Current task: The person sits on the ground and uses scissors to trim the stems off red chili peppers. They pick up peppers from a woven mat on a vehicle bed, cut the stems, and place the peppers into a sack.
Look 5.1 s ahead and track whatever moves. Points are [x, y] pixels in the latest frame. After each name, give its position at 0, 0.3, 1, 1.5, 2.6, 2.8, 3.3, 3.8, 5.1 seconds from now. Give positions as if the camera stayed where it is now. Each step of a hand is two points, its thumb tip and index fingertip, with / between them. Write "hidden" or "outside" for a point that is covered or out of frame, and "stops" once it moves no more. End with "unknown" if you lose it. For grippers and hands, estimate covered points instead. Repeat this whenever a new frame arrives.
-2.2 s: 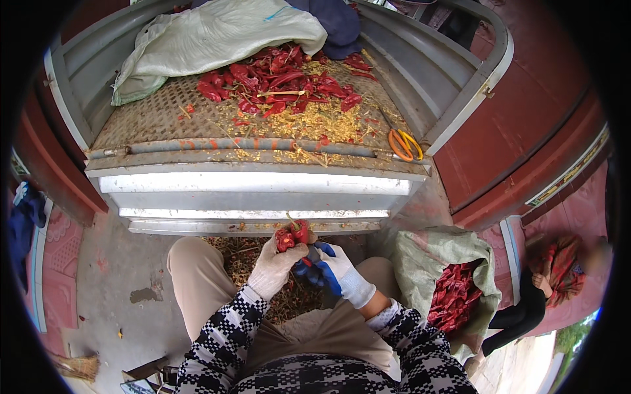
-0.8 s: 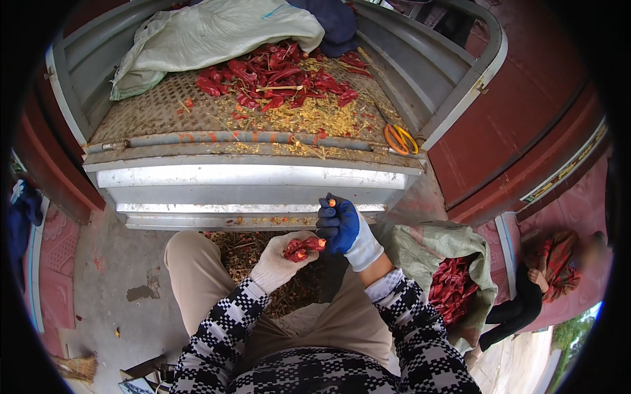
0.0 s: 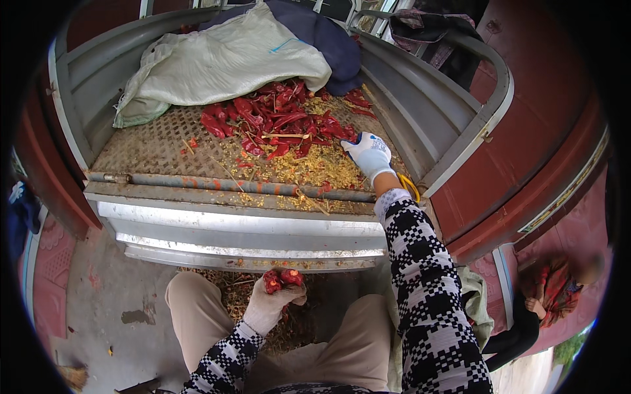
small red chili pepper: [351, 137] [355, 140] [317, 267] [303, 289] [296, 293] [295, 296] [295, 297] [301, 292] [296, 291]
left hand: [301, 290]/[297, 281] [294, 288]/[292, 278] [296, 284]/[298, 275] [295, 289]/[297, 281] [303, 298]/[309, 289] [301, 300]/[305, 291] stops
right hand: [344, 143]/[361, 144] [357, 141]/[365, 142] [315, 293]/[321, 285] [298, 316]/[301, 304] [305, 280]/[308, 273] [304, 285]/[305, 279] [310, 270]/[306, 277] [313, 266]/[306, 276] [313, 259]/[311, 276]

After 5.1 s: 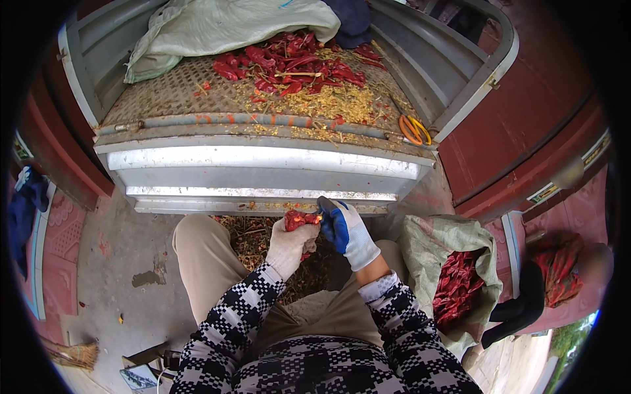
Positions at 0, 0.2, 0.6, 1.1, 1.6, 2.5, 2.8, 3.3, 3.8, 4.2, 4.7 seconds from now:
bunch of red chili peppers: [299, 221] [297, 222] [301, 221] [328, 223] [474, 262] hidden hidden hidden hidden hidden hidden
left hand: [316, 230]/[314, 228] [313, 231]/[312, 232] [312, 226]/[314, 220] [331, 250]/[320, 205] [327, 237]/[331, 226] [325, 270]/[324, 249] [324, 273]/[323, 254] [323, 279]/[322, 260] [319, 286]/[317, 266] [318, 292]/[317, 274] [316, 286]/[312, 266]
right hand: [326, 194]/[324, 212] [337, 195]/[334, 203] [319, 221]/[326, 203] [328, 230]/[335, 209] [470, 255]/[481, 242] [343, 100]/[343, 92] [323, 113]/[321, 101] [324, 128]/[320, 108] [315, 157]/[312, 134] [308, 173]/[314, 143] [309, 269]/[313, 264]

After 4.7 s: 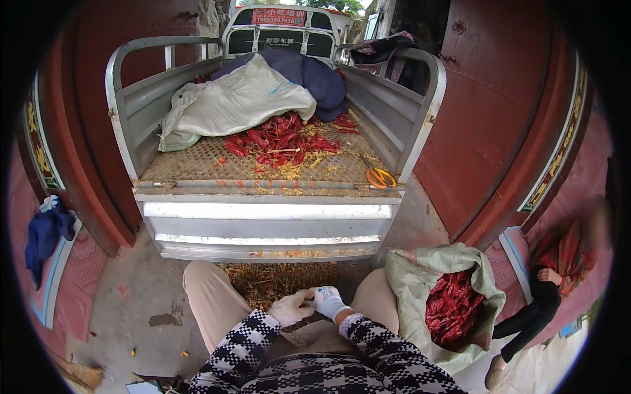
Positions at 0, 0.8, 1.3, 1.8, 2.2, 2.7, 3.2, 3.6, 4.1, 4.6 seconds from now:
long red chili pepper with thick stalk: hidden hidden hidden hidden hidden [314, 149] [336, 188] [295, 262] [303, 269] [315, 266]
left hand: [314, 312]/[311, 298] [322, 329]/[322, 324] [343, 322]/[345, 317] [339, 324]/[343, 315] [338, 328]/[339, 321] [334, 326]/[333, 318] [329, 301]/[325, 282] [294, 272]/[287, 251] [305, 275]/[297, 260] [315, 274]/[319, 266]
right hand: [311, 307]/[315, 303] [256, 170]/[259, 150] [232, 152]/[239, 135] [256, 157]/[260, 142] [289, 163]/[289, 146] [316, 146]/[315, 142] [343, 167]/[338, 169] [304, 257]/[309, 251] [310, 263]/[312, 264] [322, 266]/[323, 255]

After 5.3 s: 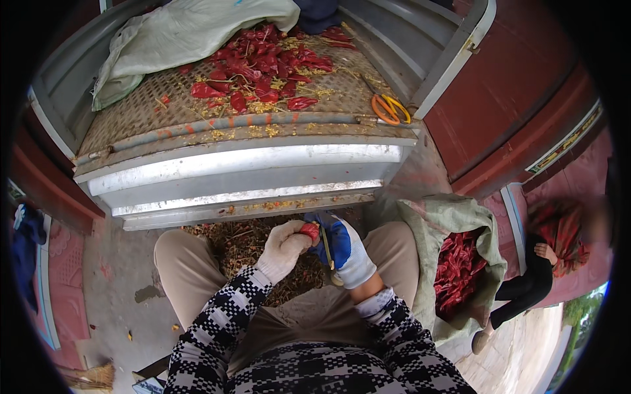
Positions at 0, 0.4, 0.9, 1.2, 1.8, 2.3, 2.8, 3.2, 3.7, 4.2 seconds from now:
long red chili pepper with thick stalk: [309, 233] [301, 235] [299, 253] [295, 259] [293, 233] [281, 228] [270, 231] [268, 231] [266, 223] [261, 222]
pair of red chili peppers: [301, 102] [301, 102] [301, 102] [301, 102] [301, 102] [301, 102] [304, 104] [329, 100] [297, 136] [267, 192]
left hand: [307, 241]/[313, 239] [299, 237]/[303, 244] [303, 237]/[310, 239] [305, 237]/[311, 236] [302, 237]/[307, 243] [293, 231]/[296, 227] [287, 232]/[283, 225] [279, 222]/[283, 221] [271, 209]/[279, 200] [270, 203]/[271, 190]
right hand: [315, 226]/[305, 222] [324, 217]/[310, 209] [317, 230]/[309, 219] [311, 229]/[310, 220] [302, 238]/[302, 220] [329, 188]/[329, 178] [312, 111]/[322, 98] [333, 108]/[334, 110] [301, 162]/[309, 155] [280, 217]/[282, 203]

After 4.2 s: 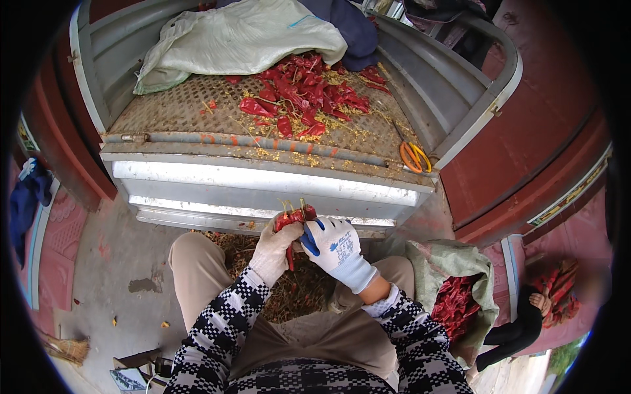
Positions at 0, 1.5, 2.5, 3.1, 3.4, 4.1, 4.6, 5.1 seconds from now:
long red chili pepper with thick stalk: [287, 241] [309, 219] [295, 251] [292, 250] [283, 242] [273, 240] [287, 247] [286, 249]
pair of red chili peppers: [300, 215] [324, 195] [304, 230] [301, 225] [285, 218] [273, 215] [284, 220] [286, 220]
short red chili pepper: hidden [335, 139] [335, 139] [335, 139] [335, 139] [346, 142] [302, 225] [301, 230]
left hand: [300, 225]/[301, 214] [326, 202]/[323, 185] [316, 244]/[317, 232] [304, 236]/[309, 221] [293, 230]/[301, 217] [276, 223]/[286, 217] [294, 232]/[303, 219] [291, 231]/[301, 222]
right hand: [305, 239]/[310, 227] [329, 221]/[334, 208] [326, 234]/[322, 221] [346, 206]/[335, 215] [343, 215]/[349, 212] [349, 158]/[357, 153] [304, 248]/[312, 235] [312, 226]/[311, 214]

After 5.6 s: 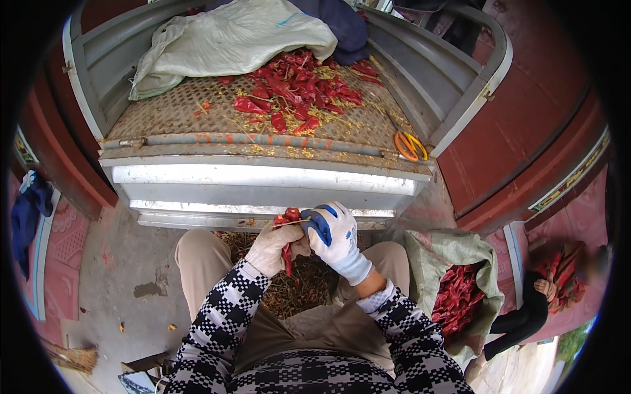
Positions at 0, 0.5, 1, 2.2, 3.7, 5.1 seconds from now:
orange-handled scissors: [406, 142] [406, 142] [407, 139] [352, 281] [349, 313] [358, 292]
long red chili pepper with thick stalk: [286, 248] [287, 248] [280, 240] [282, 249] [289, 278] [302, 278]
pair of red chili peppers: [284, 219] [282, 221] [279, 215] [280, 222] [285, 252] [294, 248]
short red chili pepper: [293, 215] [293, 215] [289, 213] [291, 221] [294, 255] [306, 250]
left hand: [299, 228]/[303, 224] [298, 226]/[301, 229] [290, 226]/[293, 229] [290, 234]/[297, 231] [294, 260]/[297, 257] [305, 259]/[305, 269]
right hand: [308, 228]/[308, 215] [322, 207]/[311, 213] [396, 166]/[406, 156] [352, 309]/[338, 292] [351, 304]/[330, 307] [348, 305]/[362, 272]

